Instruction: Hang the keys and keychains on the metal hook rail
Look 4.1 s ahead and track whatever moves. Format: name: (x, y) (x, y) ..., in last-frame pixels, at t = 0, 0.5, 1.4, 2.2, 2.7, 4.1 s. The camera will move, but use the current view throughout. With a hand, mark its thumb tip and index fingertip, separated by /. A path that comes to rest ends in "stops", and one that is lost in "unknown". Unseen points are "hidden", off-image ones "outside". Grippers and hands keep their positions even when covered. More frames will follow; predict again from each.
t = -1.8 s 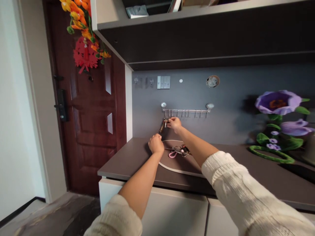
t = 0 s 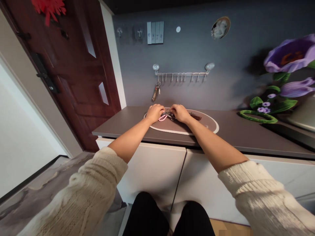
keychain with pink loop: (164, 117) (166, 114) (169, 115) (164, 113) (164, 97) (160, 91)
left hand: (164, 111)/(165, 112) (164, 107)/(165, 108) (166, 104)/(166, 108) (164, 102)/(165, 105) (157, 103)/(157, 106) (156, 106)/(157, 108)
right hand: (171, 110)/(169, 112) (174, 104)/(172, 105) (169, 103)/(169, 105) (168, 104)/(170, 105) (169, 89)/(170, 91) (165, 87)/(165, 88)

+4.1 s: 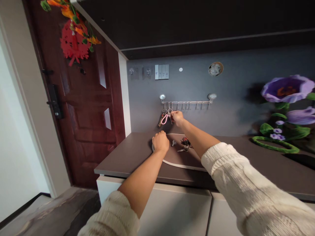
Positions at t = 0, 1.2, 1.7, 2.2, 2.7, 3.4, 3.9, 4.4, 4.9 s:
ring of silver keys: hidden (183, 149) (183, 149) (182, 148) (182, 145) (182, 145) (180, 142) (181, 140) (181, 137)
left hand: (164, 133)/(164, 136) (170, 136)/(170, 137) (172, 138)/(172, 140) (176, 140)/(176, 141) (179, 142)/(180, 143) (179, 140)/(180, 143) (178, 136)/(178, 138) (177, 135)/(178, 137) (174, 133)/(176, 135)
right hand: (170, 114)/(170, 115) (180, 130)/(181, 130) (188, 149)/(187, 148) (188, 146)/(186, 147) (186, 141)/(184, 141) (183, 139)/(181, 137) (182, 139)/(182, 139) (183, 137)/(183, 138) (183, 132)/(182, 134)

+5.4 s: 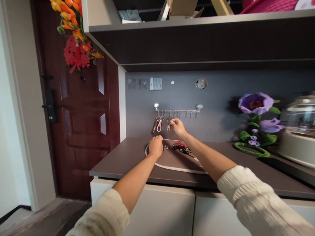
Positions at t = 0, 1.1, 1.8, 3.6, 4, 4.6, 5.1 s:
left hand: (161, 138)/(163, 141) (161, 139)/(162, 141) (161, 139)/(162, 141) (164, 142)/(165, 143) (165, 142)/(165, 144) (169, 144)/(169, 144) (168, 142)/(168, 145)

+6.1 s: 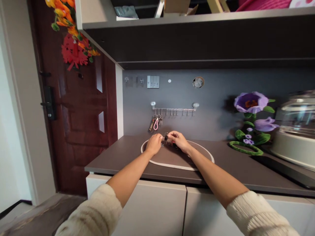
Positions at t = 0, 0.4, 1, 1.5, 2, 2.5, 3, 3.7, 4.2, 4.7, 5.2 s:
black-headed key: (166, 138) (167, 125) (166, 117) (166, 119) stops
black-headed key: hidden hidden hidden hidden hidden hidden hidden hidden (171, 144) (172, 142) (175, 138)
left hand: (161, 137)/(162, 140) (161, 137)/(162, 141) (161, 137)/(163, 141) (161, 137)/(163, 141) (162, 138)/(163, 141) (162, 138)/(163, 142) (162, 139)/(163, 141) (162, 141)/(163, 142) (163, 142)/(164, 143) (164, 140)/(166, 140) (172, 134)/(173, 136)
right hand: (167, 135)/(169, 137) (168, 123)/(170, 124) (168, 115)/(168, 115) (167, 116)/(168, 117) (169, 119)/(169, 119) (171, 123)/(171, 123) (172, 137)/(171, 138) (172, 143)/(171, 144) (173, 143)/(172, 143) (173, 138)/(174, 138) (174, 133)/(175, 135)

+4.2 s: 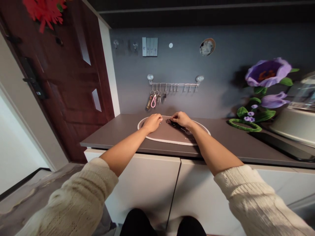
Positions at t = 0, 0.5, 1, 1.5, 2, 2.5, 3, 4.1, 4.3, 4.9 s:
black-headed key: (170, 121) (171, 119) (174, 115) (173, 113) (174, 96) (171, 94) stops
left hand: (161, 119)/(162, 120) (163, 118)/(165, 117) (171, 112)/(172, 113) (170, 110)/(171, 112) (167, 109)/(168, 111) (166, 109)/(167, 112) (166, 109)/(166, 111) (168, 114)/(169, 116) (168, 115)/(169, 116) (161, 118)/(163, 119)
right hand: (172, 120)/(171, 121) (172, 115)/(173, 116) (173, 110)/(175, 112) (173, 110)/(174, 113) (175, 94)/(176, 96) (174, 91)/(172, 92) (173, 94)/(172, 95) (179, 107)/(179, 108) (180, 111)/(180, 112) (181, 117)/(180, 118)

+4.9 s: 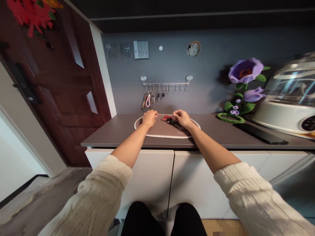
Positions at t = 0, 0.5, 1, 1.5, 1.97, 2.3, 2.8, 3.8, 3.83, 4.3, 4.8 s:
keychain with red strap: (166, 119) (166, 119) (166, 119) (166, 117) (170, 116) (170, 114) (168, 109) (165, 109) (165, 109) (163, 115) (164, 115)
left hand: (155, 116)/(157, 117) (154, 117)/(156, 118) (155, 116)/(157, 118) (154, 114)/(156, 116) (154, 112)/(156, 113) (158, 113)/(159, 114) (166, 116)/(165, 117) (159, 110)/(161, 112) (159, 109)/(160, 111) (159, 108)/(160, 110) (161, 107)/(162, 109)
right hand: (174, 114)/(173, 115) (171, 115)/(170, 116) (170, 117)/(168, 119) (172, 116)/(170, 118) (172, 112)/(171, 112) (172, 109)/(172, 109) (170, 105)/(171, 105) (172, 105)/(172, 106) (172, 106)/(172, 106) (166, 112)/(166, 110) (164, 110)/(164, 111)

